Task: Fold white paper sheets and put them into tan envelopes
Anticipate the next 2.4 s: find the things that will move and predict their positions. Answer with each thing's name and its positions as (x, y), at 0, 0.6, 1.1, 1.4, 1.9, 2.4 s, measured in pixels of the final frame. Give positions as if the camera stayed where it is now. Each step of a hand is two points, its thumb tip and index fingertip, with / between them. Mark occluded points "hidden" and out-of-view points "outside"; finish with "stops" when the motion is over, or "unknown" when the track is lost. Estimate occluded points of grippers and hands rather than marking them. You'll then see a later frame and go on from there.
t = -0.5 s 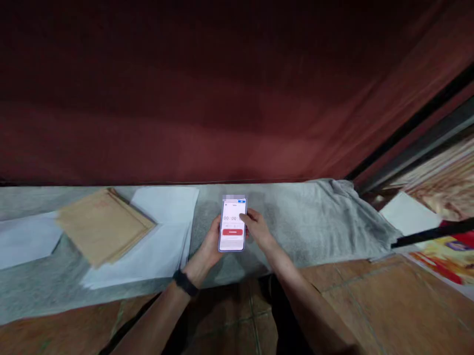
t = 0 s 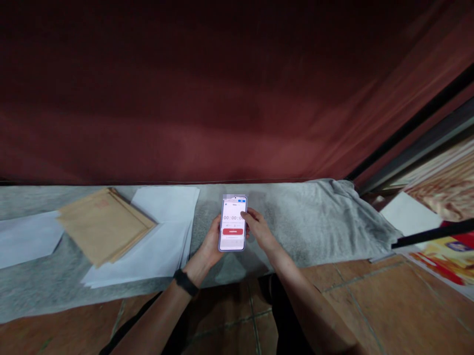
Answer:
purple smartphone: (233, 223) (234, 223) (250, 218) (282, 210) (303, 211) (311, 212)
left hand: (226, 215)/(241, 215) (227, 215)/(239, 215) (230, 215)/(238, 214) (216, 219)/(216, 213) (195, 228)/(183, 217) (190, 226)/(184, 225)
right hand: (239, 213)/(238, 215) (246, 213)/(243, 225) (258, 209)/(255, 215) (287, 204)/(287, 207) (309, 206)/(308, 209) (318, 207)/(318, 211)

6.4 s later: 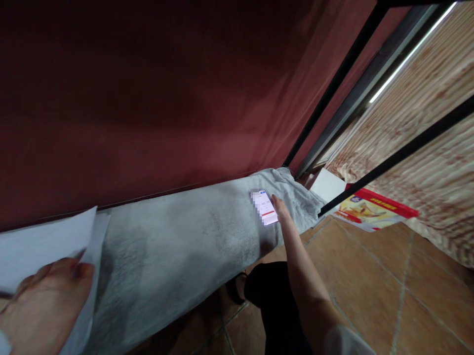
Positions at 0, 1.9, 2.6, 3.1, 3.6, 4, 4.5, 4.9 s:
right hand: (270, 193)/(271, 204) (195, 226)/(190, 225) (159, 252)/(165, 230) (165, 252)/(171, 232) (166, 250)/(171, 230) (165, 251)/(171, 230) (173, 245)/(175, 227) (192, 232)/(194, 217)

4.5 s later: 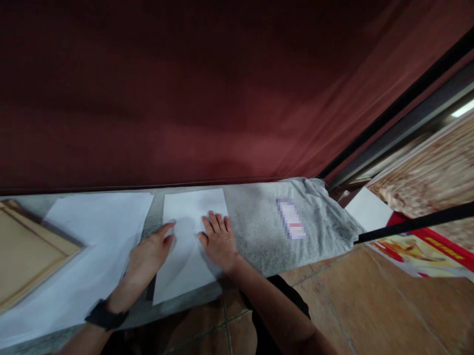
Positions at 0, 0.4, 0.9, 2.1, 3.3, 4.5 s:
left hand: (170, 234)/(170, 226) (168, 236)/(170, 226) (170, 233)/(170, 221) (193, 221)/(194, 205) (186, 250)/(178, 228) (169, 275)/(184, 266)
right hand: (199, 234)/(204, 218) (217, 225)/(221, 211) (193, 244)/(196, 225) (191, 214)/(195, 204) (205, 247)/(211, 226) (239, 249)/(221, 234)

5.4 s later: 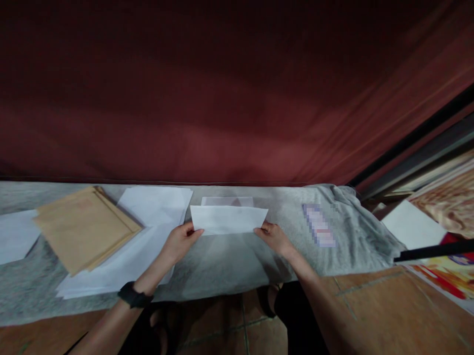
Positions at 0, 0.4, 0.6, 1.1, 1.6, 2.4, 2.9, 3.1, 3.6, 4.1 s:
left hand: (205, 230)/(203, 232) (205, 231)/(204, 230) (203, 231)/(202, 227) (202, 233)/(199, 223) (201, 234)/(200, 225) (222, 227)/(222, 211) (213, 226)/(207, 210) (213, 226)/(207, 210) (221, 231)/(220, 216) (220, 232)/(216, 216)
right hand: (256, 230)/(253, 236) (256, 229)/(257, 237) (257, 230)/(257, 236) (258, 233)/(256, 237) (260, 233)/(258, 235) (227, 222)/(229, 210) (237, 221)/(244, 208) (242, 221)/(251, 208) (227, 226)/(230, 213) (227, 228)/(233, 213)

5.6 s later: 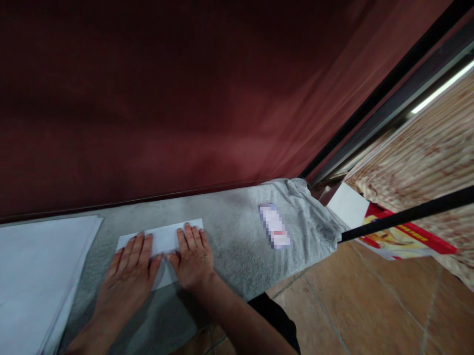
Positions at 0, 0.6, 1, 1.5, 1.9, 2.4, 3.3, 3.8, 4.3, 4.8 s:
left hand: (155, 264)/(155, 237) (161, 261)/(165, 239) (161, 265)/(166, 242) (160, 264)/(162, 244) (164, 259)/(168, 237) (151, 257)/(147, 237) (166, 276)/(165, 251) (169, 277)/(166, 252) (157, 271)/(160, 246) (151, 261)/(148, 239)
right hand: (170, 256)/(180, 231) (172, 259)/(175, 238) (170, 262)/(173, 241) (189, 248)/(195, 229) (165, 255)/(168, 237) (180, 248)/(189, 228) (179, 260)/(183, 238) (180, 254)/(184, 233) (171, 258)/(174, 237) (183, 248)/(193, 228)

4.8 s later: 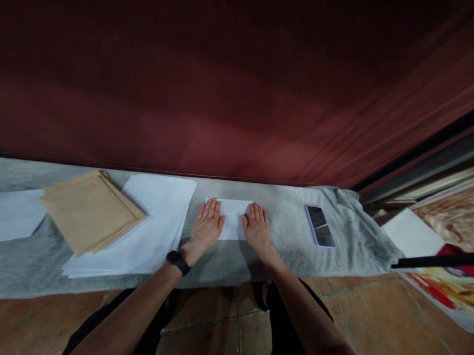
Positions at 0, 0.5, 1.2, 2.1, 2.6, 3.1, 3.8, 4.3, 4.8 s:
left hand: (223, 219)/(221, 204) (229, 219)/(228, 205) (222, 217)/(217, 202) (232, 226)/(231, 211) (233, 226)/(232, 211) (231, 227)/(232, 212) (229, 221)/(231, 206) (231, 220)/(233, 207) (224, 220)/(224, 206)
right hand: (243, 218)/(250, 206) (235, 219)/(240, 206) (249, 218)/(257, 207) (238, 221)/(241, 207) (248, 219)/(254, 206) (236, 224)/(236, 211) (237, 221)/(238, 209) (238, 219)/(240, 206) (248, 218)/(255, 205)

